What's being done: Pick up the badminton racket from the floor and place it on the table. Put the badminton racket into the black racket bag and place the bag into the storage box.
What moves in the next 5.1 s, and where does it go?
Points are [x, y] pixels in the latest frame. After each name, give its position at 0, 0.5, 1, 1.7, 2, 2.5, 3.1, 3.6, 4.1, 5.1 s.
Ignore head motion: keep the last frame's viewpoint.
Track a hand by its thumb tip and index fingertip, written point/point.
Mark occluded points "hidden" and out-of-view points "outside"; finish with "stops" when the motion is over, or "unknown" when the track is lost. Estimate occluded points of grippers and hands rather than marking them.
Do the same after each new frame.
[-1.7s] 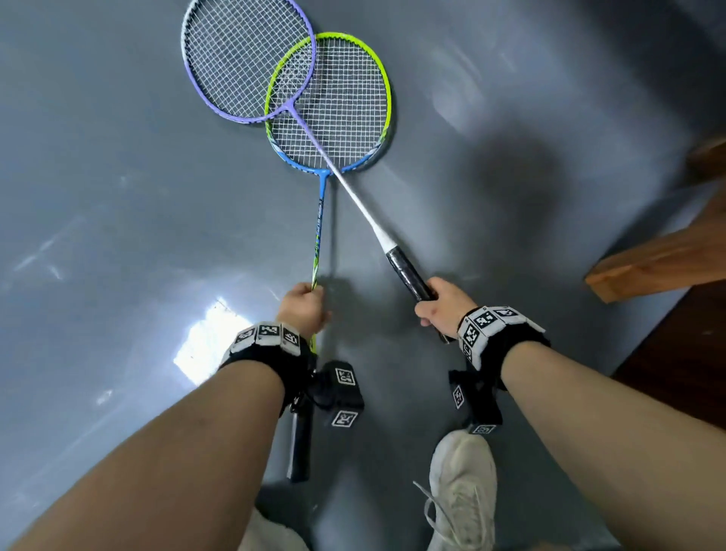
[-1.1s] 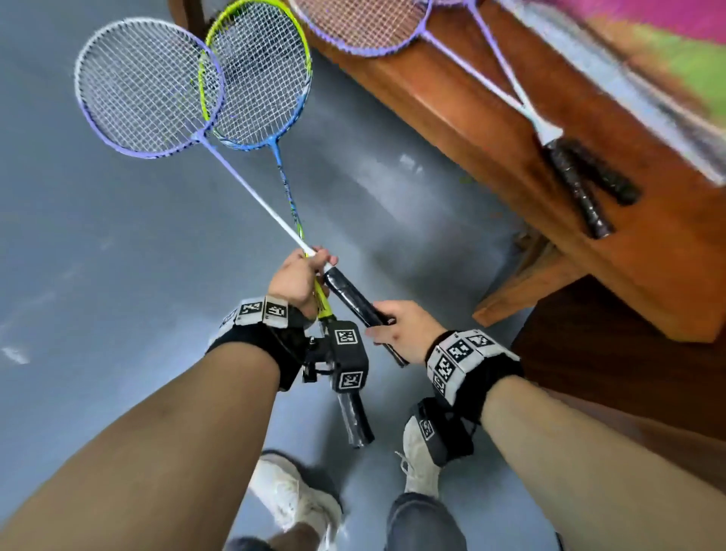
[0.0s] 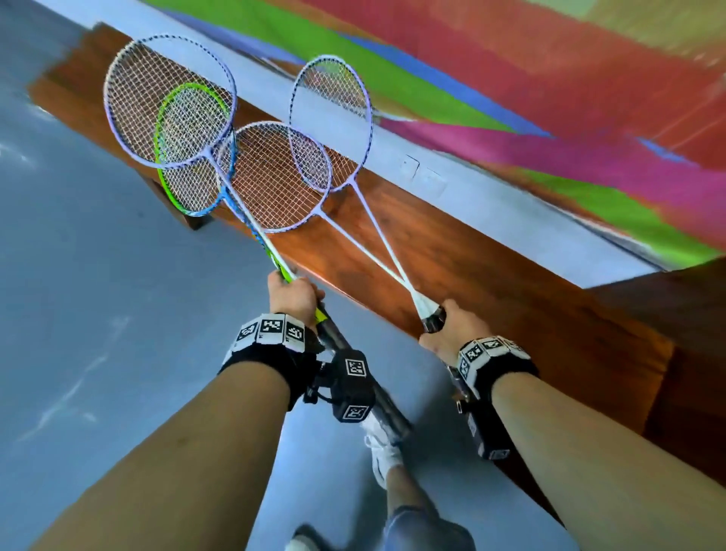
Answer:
purple and white badminton racket: [225, 180] outside hidden hidden hidden hidden hidden hidden hidden hidden
green and blue badminton racket: [236, 210] [31, 56] hidden hidden hidden hidden hidden hidden hidden hidden
pair of purple badminton rackets: [354, 222] outside hidden hidden hidden hidden hidden outside outside outside
left hand: [299, 284]/[298, 271] [257, 392]/[248, 350] unknown
right hand: [427, 339]/[441, 320] outside/[559, 526] unknown

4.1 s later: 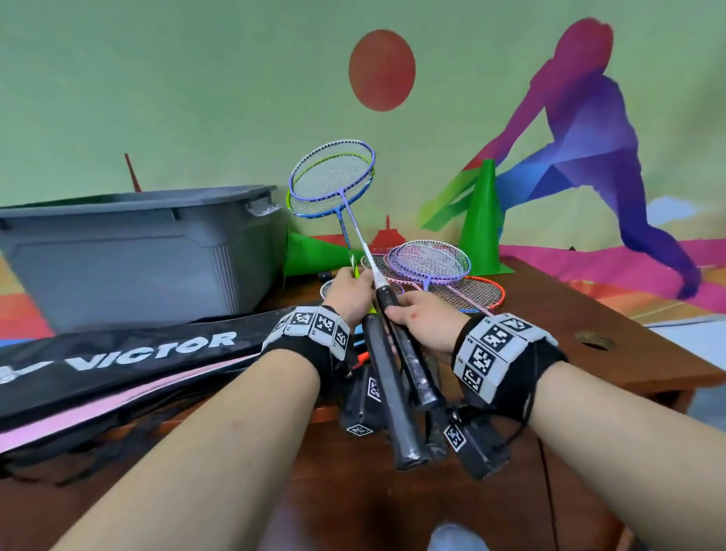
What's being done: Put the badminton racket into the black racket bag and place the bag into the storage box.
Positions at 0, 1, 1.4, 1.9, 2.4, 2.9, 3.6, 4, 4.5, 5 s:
purple and white badminton racket: [351, 214] [326, 189] [277, 225] [274, 224] [253, 253] [252, 283] [239, 292] [251, 276] [223, 291] [210, 283]
green and blue badminton racket: [345, 233] [328, 200] [277, 212] [274, 233] [258, 241] [246, 264] [227, 284] [241, 275] [223, 294] [213, 289]
black Victor racket bag: [147, 354] [147, 354] [147, 354] [147, 354] [147, 354] [147, 354] [147, 354] [147, 354] [127, 344] [97, 341]
left hand: [373, 265]/[374, 282] [379, 246]/[368, 251] [370, 258]/[358, 251] [351, 271]/[350, 256] [343, 284]/[341, 264] [317, 268]/[328, 272] [251, 278]/[258, 280] [270, 304]/[259, 319] [207, 363]/[200, 360] [193, 314]/[194, 322]
right hand: [384, 312]/[385, 320] [375, 351]/[395, 320] [417, 303]/[430, 283] [404, 308]/[419, 290] [394, 306]/[417, 305] [359, 291]/[359, 290] [343, 298]/[339, 293] [292, 283]/[300, 292] [251, 293]/[284, 312] [252, 323]/[265, 313]

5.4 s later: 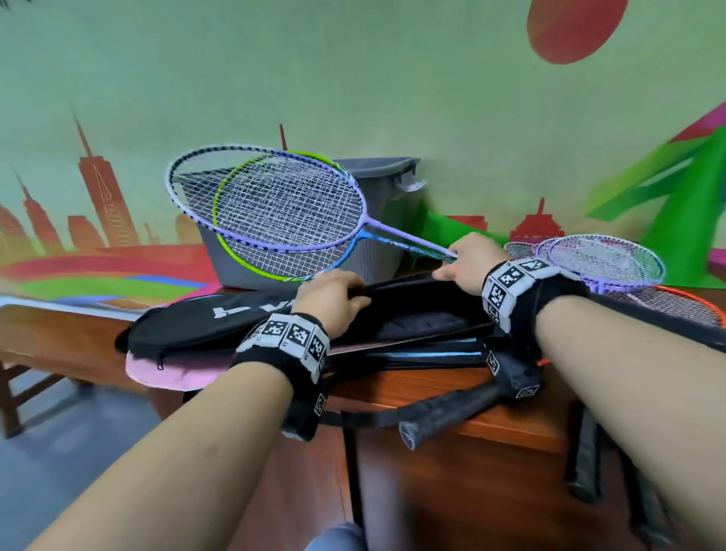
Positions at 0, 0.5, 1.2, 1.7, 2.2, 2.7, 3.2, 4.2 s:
purple and white badminton racket: [391, 231] [430, 202] [507, 248] [537, 288] [518, 300] [456, 303] [416, 302] [389, 246]
green and blue badminton racket: [391, 242] [429, 216] [507, 255] [534, 295] [518, 306] [460, 308] [427, 303] [657, 254]
black Victor racket bag: [289, 309] [341, 315] [359, 321] [320, 330] [350, 291] [399, 289] [428, 290] [422, 291]
left hand: [367, 292]/[362, 287] [349, 290]/[338, 298] [348, 298]/[338, 291] [327, 292]/[325, 302] [343, 273]/[342, 284] [398, 272]/[394, 284] [426, 264]/[421, 279] [344, 267]/[337, 246]
right hand: [433, 275]/[449, 275] [474, 210]/[488, 245] [542, 247]/[566, 277] [557, 281]/[594, 296] [551, 292]/[577, 307] [485, 287]/[520, 308] [444, 294]/[457, 299] [467, 264]/[479, 285]

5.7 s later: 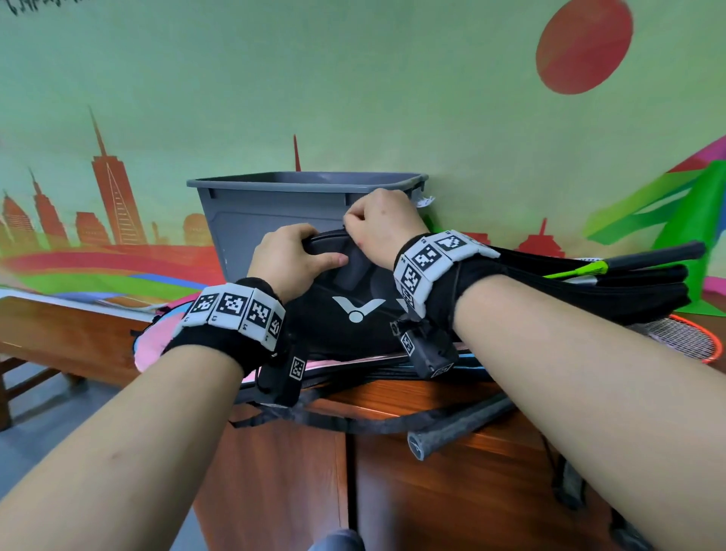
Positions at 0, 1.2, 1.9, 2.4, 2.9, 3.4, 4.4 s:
purple and white badminton racket: [641, 276] [653, 281] [655, 296] hidden hidden hidden hidden
green and blue badminton racket: [573, 273] [603, 272] [592, 281] [636, 265] [540, 280] hidden hidden
black Victor racket bag: [386, 298] [374, 291] [393, 296] [389, 295] [388, 299] [400, 299] [387, 301]
left hand: [347, 253]/[324, 252] [348, 254]/[325, 253] [412, 252]/[394, 238] [392, 247]/[377, 250] [440, 262]/[418, 267] [445, 263]/[426, 266] [459, 270]/[440, 266]
right hand: [353, 218]/[355, 242] [366, 217]/[351, 220] [426, 230]/[405, 231] [502, 263]/[498, 269] [595, 260]/[628, 266] [598, 277]/[617, 319] [534, 271]/[539, 280]

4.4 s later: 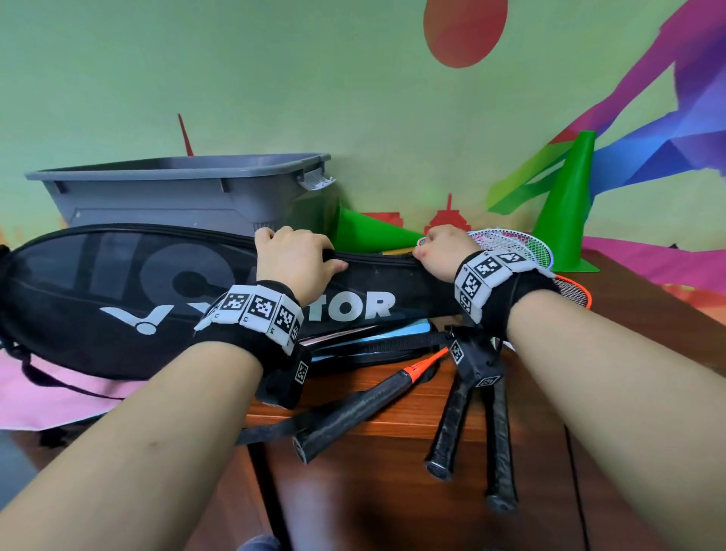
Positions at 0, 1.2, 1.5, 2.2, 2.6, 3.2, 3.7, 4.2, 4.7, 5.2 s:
black Victor racket bag: [272, 295] [263, 294] [258, 293] [260, 295] [264, 295] [259, 297] [328, 224] [343, 221] [371, 232] [394, 245]
left hand: [345, 254]/[329, 251] [404, 268]/[385, 261] [404, 267]/[386, 264] [409, 273]/[386, 276] [408, 274]/[389, 270] [398, 272]/[388, 269] [407, 151]/[393, 148] [317, 206]/[288, 194] [347, 208]/[327, 208] [339, 220]/[300, 237]
right hand: [421, 248]/[427, 257] [522, 266]/[528, 268] [540, 259]/[531, 269] [525, 262]/[528, 260] [541, 281]/[532, 287] [536, 280]/[556, 287] [430, 196]/[404, 225] [467, 156]/[424, 193] [440, 163]/[433, 200] [468, 178]/[460, 220]

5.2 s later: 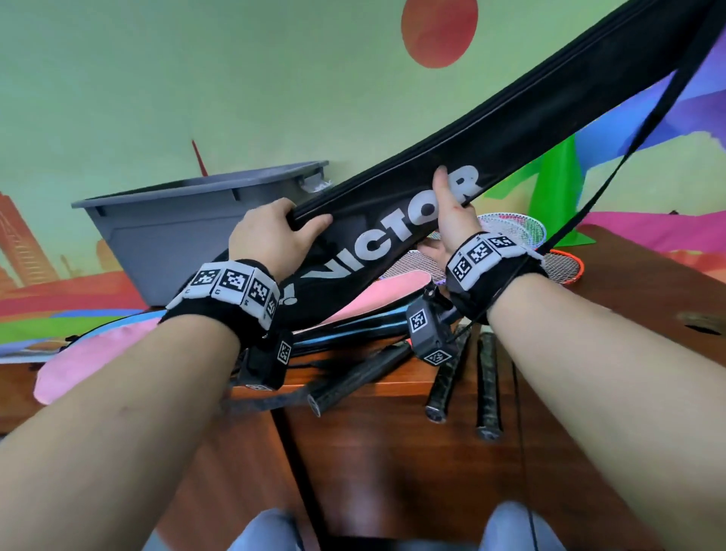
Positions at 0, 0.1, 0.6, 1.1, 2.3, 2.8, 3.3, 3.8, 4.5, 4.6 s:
black Victor racket bag: [380, 227] [376, 231] [371, 215] [368, 99] [117, 12] [138, 105] [167, 155] [187, 183] [179, 179] [172, 176]
left hand: [330, 209]/[300, 228] [332, 208]/[303, 223] [346, 182]/[329, 189] [311, 113]/[311, 116] [146, 58]/[146, 66] [165, 142]/[165, 147] [195, 179]/[201, 188] [202, 199]/[208, 208] [203, 202]/[197, 213] [205, 202]/[202, 218]
right hand: [434, 163]/[440, 202] [436, 166]/[433, 207] [415, 171]/[410, 205] [386, 42]/[409, 77] [191, 65]/[217, 80] [181, 126]/[209, 130] [195, 169]/[219, 174] [217, 180]/[235, 189] [213, 181]/[224, 191] [212, 178]/[224, 187]

